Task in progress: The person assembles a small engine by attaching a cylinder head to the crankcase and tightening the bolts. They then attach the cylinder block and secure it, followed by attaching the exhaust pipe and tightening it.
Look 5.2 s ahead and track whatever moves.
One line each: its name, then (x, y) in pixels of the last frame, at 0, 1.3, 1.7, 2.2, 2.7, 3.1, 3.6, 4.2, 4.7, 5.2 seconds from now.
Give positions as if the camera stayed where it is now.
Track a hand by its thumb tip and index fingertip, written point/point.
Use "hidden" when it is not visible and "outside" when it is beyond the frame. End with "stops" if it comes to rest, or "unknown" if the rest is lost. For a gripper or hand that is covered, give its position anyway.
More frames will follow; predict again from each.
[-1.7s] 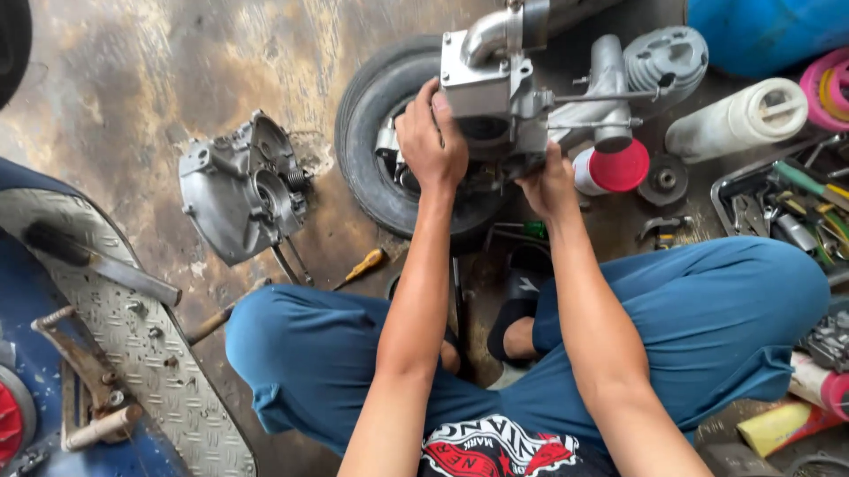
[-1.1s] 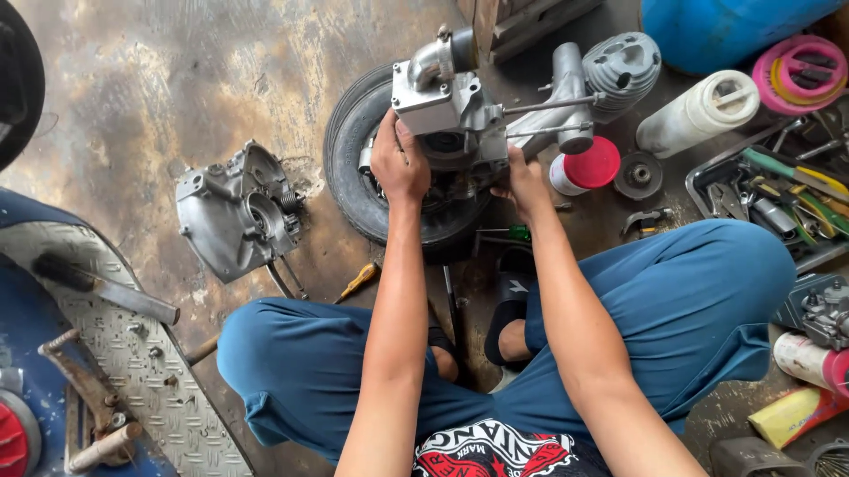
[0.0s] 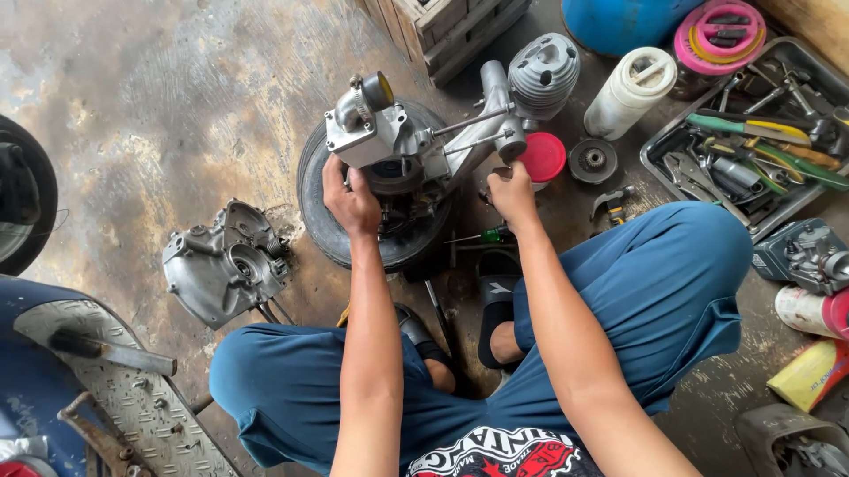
finned silver cylinder block with head: (544, 76) (544, 76) (544, 76) (565, 78) (559, 91) (585, 67) (605, 53) (589, 35) stops
left hand: (354, 167)/(346, 148) (534, 29)/outside (642, 10)/outside (584, 87)/(551, 40) (562, 109)/(545, 66) (578, 86)/(569, 44) (594, 67)/(596, 24) (599, 18)/outside (387, 51)/(382, 16) (305, 150)/(305, 134)
right hand: (486, 177)/(498, 163) (659, 89)/(683, 38) (606, 74)/(582, 94) (613, 49)/(578, 94) (588, 85)/(567, 96) (616, 71)/(589, 75) (630, 67)/(601, 67) (599, 108)/(607, 97) (640, 88)/(632, 61) (488, 146)/(473, 110)

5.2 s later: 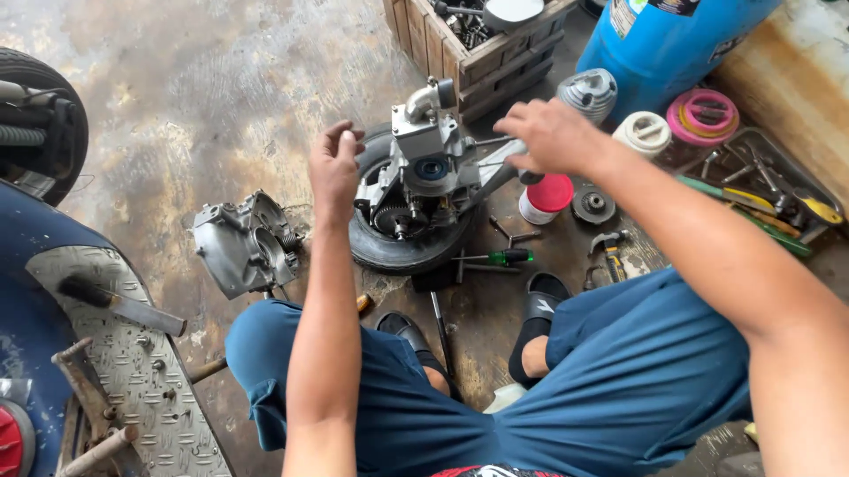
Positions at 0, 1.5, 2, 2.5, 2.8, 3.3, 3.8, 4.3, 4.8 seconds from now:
left hand: (350, 136)/(352, 123) (384, 184)/(389, 165) (433, 185)/(390, 138) (423, 176)/(398, 140) (423, 169)/(399, 138) (423, 165)/(399, 137) (422, 164)/(400, 137) (401, 190)/(389, 147) (343, 168)/(348, 179)
right hand: (511, 162)/(502, 129) (494, 184)/(453, 167) (492, 202)/(502, 188) (515, 162)/(511, 131) (512, 162)/(509, 129) (519, 155)/(514, 118) (521, 157)/(517, 119) (526, 162)/(521, 119) (523, 171)/(512, 130)

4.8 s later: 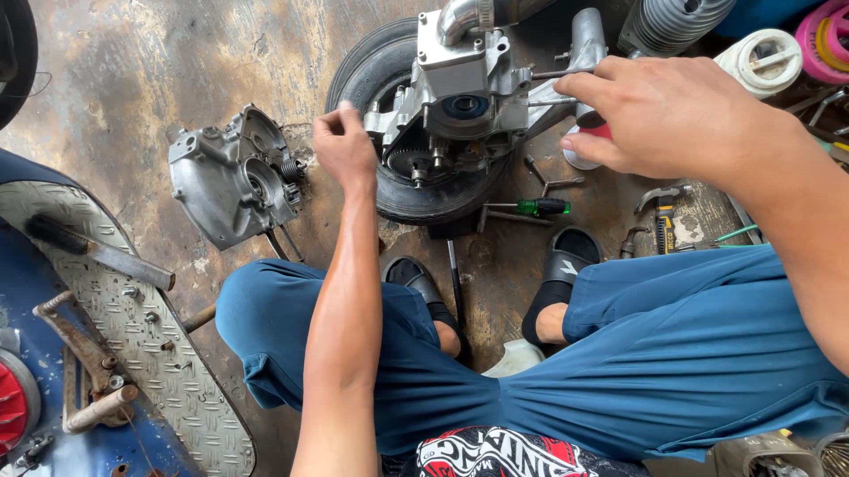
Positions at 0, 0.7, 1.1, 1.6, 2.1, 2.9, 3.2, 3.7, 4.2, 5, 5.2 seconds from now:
left hand: (345, 103)/(351, 117) (462, 130)/(409, 71) (450, 114)/(414, 74) (437, 109)/(414, 74) (320, 72)/(335, 84) (395, 94)/(394, 90) (397, 96)/(395, 91) (395, 97)/(394, 93) (397, 100)/(391, 93) stops
right hand: (575, 136)/(569, 78) (569, 137)/(560, 82) (569, 135)/(564, 81) (571, 141)/(562, 87) (495, 177)/(511, 172) (480, 129)/(439, 99) (487, 127)/(446, 89) (512, 115)/(465, 80) (522, 127)/(488, 85) (543, 105)/(560, 101) (504, 112)/(509, 68)

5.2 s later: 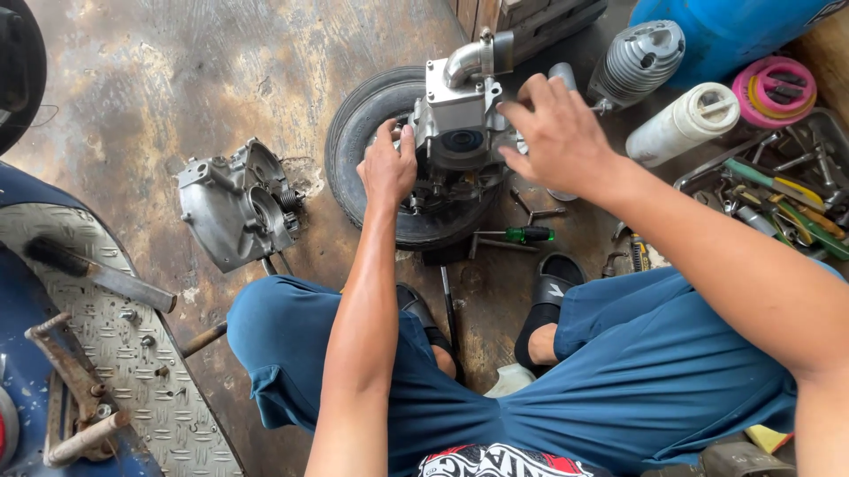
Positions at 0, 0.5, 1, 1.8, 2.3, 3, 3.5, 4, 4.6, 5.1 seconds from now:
left hand: (407, 128)/(392, 122) (407, 131)/(393, 122) (408, 125)/(397, 123) (392, 123)/(396, 133) (396, 126)/(397, 136) (395, 127)/(399, 142) (394, 123)/(397, 137) (392, 121)/(397, 136) (396, 123)/(393, 127) (390, 113)/(389, 118)
right hand: (505, 140)/(508, 103) (494, 127)/(501, 123) (511, 148)/(528, 144) (514, 199)/(529, 196) (494, 168)/(456, 157) (527, 162)/(484, 142) (519, 167)/(536, 166) (462, 156)/(530, 101) (473, 145)/(517, 133) (565, 142)/(566, 123)

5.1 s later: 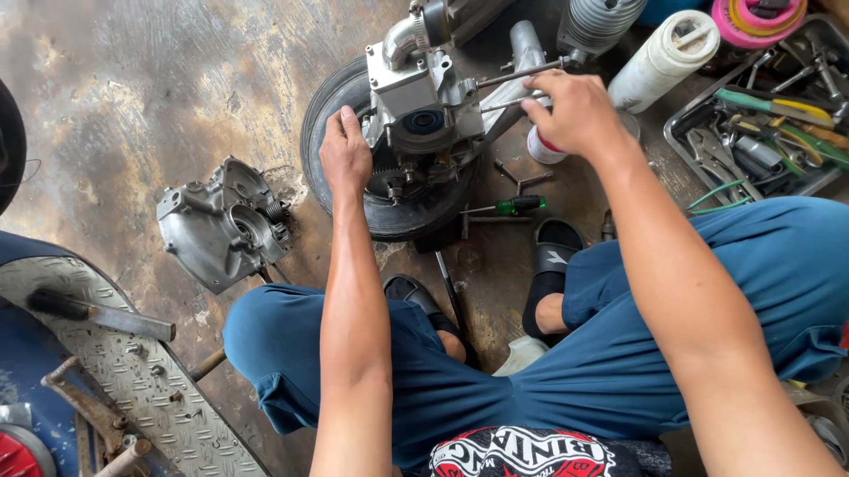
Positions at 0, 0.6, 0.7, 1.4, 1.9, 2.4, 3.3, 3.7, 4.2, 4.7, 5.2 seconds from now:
silver engine crankcase assembly with intake pipe and studs: (421, 110) (416, 108) (411, 106) (403, 109) (397, 112) (398, 109) stops
right hand: (530, 104)/(529, 84) (576, 54)/(557, 78) (594, 52)/(571, 48) (606, 32)/(567, 75) (550, 54)/(539, 75) (543, 69)/(535, 59) (549, 48)/(547, 96) (551, 48)/(559, 99) (547, 68)/(544, 76) (542, 90)/(537, 110) (543, 89)/(540, 103)

